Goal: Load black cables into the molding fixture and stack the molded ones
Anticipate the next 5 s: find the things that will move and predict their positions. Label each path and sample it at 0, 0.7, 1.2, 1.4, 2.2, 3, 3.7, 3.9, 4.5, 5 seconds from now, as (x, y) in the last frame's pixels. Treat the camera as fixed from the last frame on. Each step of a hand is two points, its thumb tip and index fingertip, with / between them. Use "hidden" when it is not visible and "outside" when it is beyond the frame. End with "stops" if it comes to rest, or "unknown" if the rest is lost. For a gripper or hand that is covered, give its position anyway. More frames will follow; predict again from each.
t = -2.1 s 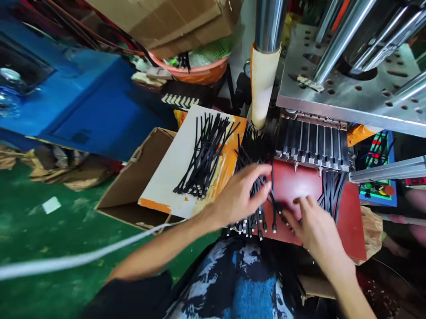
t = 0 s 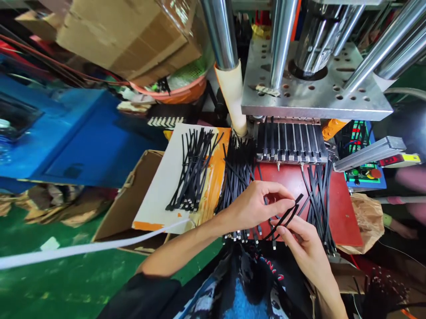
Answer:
pair of black cables: (284, 218) (274, 214) (271, 190) (276, 153) (284, 137) (283, 135) (286, 148) (284, 145) (279, 137) (279, 137)
pair of black cables: hidden hidden hidden hidden hidden hidden hidden hidden (270, 224) (281, 219)
left hand: (296, 202)/(295, 203) (290, 193)/(289, 195) (280, 162)/(281, 165) (275, 137)/(275, 139) (275, 166)/(284, 155) (282, 170)/(284, 150) (284, 130)/(283, 125) (284, 125)/(283, 121) (269, 216)/(275, 212) (288, 216)/(291, 223)
right hand: (277, 227)/(276, 238) (275, 208)/(273, 218) (263, 213)/(270, 225) (278, 201)/(286, 213) (278, 131)/(283, 132) (289, 157)/(286, 148) (291, 122)/(286, 116) (294, 120)/(288, 115) (280, 244)/(288, 255) (282, 276)/(287, 285)

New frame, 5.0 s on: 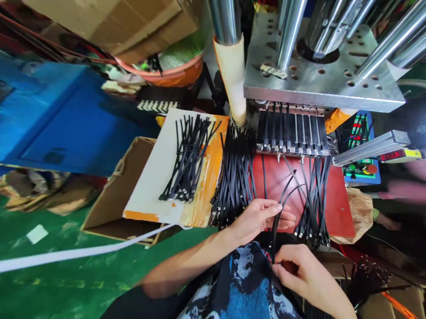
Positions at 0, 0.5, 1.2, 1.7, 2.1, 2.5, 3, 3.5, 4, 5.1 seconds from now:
pair of black cables: (279, 211) (317, 201) (297, 212) (291, 137) (304, 131) (305, 133) (302, 129) (302, 128) (303, 143) (303, 131)
single black cable: (264, 177) (264, 177) (264, 177) (264, 177) (264, 177) (264, 177) (264, 177) (264, 177) (264, 177) (269, 209)
left hand: (287, 208)/(289, 215) (304, 227)/(304, 211) (325, 199)/(315, 201) (295, 124)/(291, 133) (291, 151)/(301, 139) (295, 160)/(300, 148) (295, 161)/(303, 145) (300, 162)/(304, 143) (305, 123)/(301, 113) (282, 232)/(285, 242)
right hand: (278, 265)/(283, 274) (301, 212)/(300, 223) (297, 207)/(297, 218) (304, 180)/(312, 192) (296, 120)/(301, 128) (299, 118)/(300, 118) (308, 151)/(302, 141) (311, 149)/(301, 140) (307, 117)/(300, 114) (298, 254)/(295, 253)

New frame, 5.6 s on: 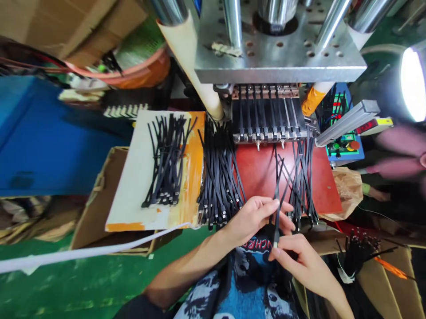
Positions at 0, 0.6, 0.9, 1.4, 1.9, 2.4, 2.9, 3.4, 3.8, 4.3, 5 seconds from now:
single black cable: (277, 191) (269, 195) (257, 202) (281, 208) (281, 207) (280, 206) (280, 204) (270, 195) (271, 187) (286, 179) (291, 119)
single black cable: (284, 195) (285, 198) (284, 214) (306, 197) (296, 201) (304, 193) (299, 200) (282, 191) (282, 187) (290, 181) (296, 121)
left hand: (283, 201)/(292, 213) (270, 209)/(267, 227) (258, 229)/(258, 248) (275, 229)/(278, 234) (290, 180)/(291, 189) (279, 252)/(276, 231) (279, 197)/(289, 197) (281, 178)/(284, 187) (289, 163)/(277, 177) (308, 149)/(295, 162) (284, 120)/(289, 110)
right hand: (274, 251)/(272, 263) (302, 165)/(298, 176) (302, 185)/(301, 181) (285, 194)/(278, 200) (278, 207)/(266, 207) (295, 193)/(287, 191) (301, 204)/(291, 216) (279, 193)/(269, 190) (278, 183)/(274, 193) (285, 165)/(287, 182) (289, 108)/(301, 119)

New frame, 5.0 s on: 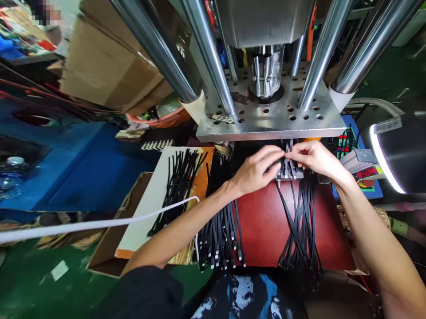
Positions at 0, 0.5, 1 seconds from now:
left hand: (280, 163)/(285, 153) (290, 188)/(294, 170) (293, 158)/(289, 142)
right hand: (283, 154)/(297, 162) (287, 151)/(287, 148) (302, 150)/(289, 139)

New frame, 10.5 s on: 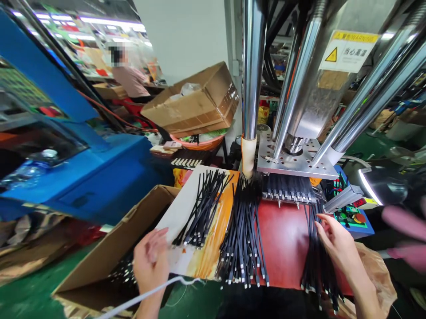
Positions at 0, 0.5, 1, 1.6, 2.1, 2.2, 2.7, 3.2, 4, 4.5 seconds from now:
bunch of molded black cables: (288, 187) (280, 184) (286, 187) (287, 269) (292, 295) (301, 313) (252, 240) (209, 209) stops
pair of black cables: hidden hidden hidden hidden hidden hidden hidden hidden (276, 258) (302, 263)
right hand: (317, 224)/(317, 218) (287, 172)/(287, 167) (311, 195)/(309, 192) (302, 237)/(300, 244) outside/(374, 316) outside (246, 236)/(245, 238) (227, 210)/(234, 202) (314, 307)/outside outside

